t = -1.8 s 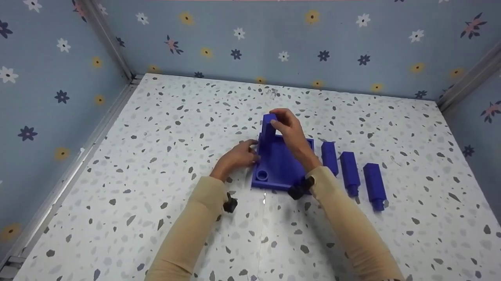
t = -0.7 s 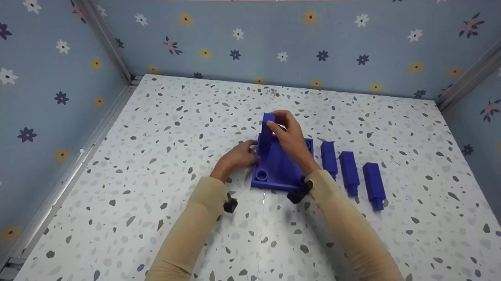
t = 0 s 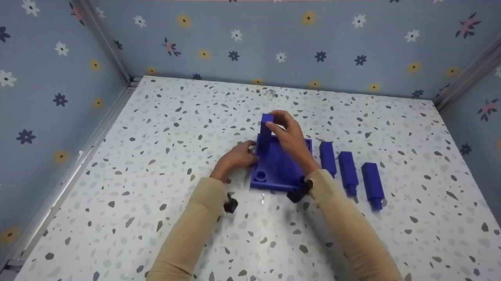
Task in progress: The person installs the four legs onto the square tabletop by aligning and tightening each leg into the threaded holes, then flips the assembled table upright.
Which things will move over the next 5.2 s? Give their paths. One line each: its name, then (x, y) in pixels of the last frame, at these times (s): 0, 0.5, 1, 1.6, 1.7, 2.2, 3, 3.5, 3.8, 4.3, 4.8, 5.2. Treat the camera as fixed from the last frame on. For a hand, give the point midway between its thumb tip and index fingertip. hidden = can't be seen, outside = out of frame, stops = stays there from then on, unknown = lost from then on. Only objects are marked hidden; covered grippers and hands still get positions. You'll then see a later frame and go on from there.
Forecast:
right hand: (263, 115) (263, 115) (263, 114) (262, 115) (263, 115) (262, 114) (278, 116) (288, 122) (294, 123) (304, 125) (317, 126) (328, 129)

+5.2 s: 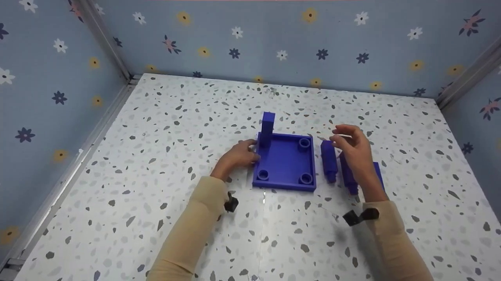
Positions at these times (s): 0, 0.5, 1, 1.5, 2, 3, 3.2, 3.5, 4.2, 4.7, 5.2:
right hand: (330, 128) (344, 133) (355, 139) (360, 144) (367, 146) (371, 155) (369, 156) (365, 159) (370, 159) (375, 155) (375, 147)

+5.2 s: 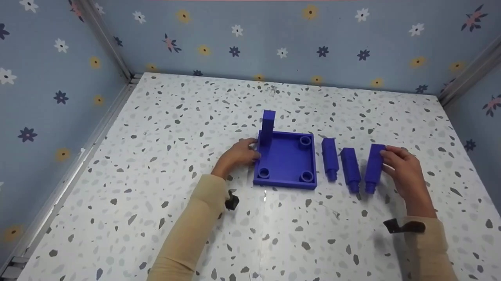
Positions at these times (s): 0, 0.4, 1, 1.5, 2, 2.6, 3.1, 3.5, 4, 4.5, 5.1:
blue square table leg: (374, 168) (367, 161) (354, 149) (340, 142) (330, 137) (321, 129) (314, 125) (311, 125) (310, 127) stops
right hand: (376, 145) (372, 138) (358, 127) (345, 120) (335, 115) (327, 111) (320, 109) (317, 108) (314, 114) (314, 116) (316, 109)

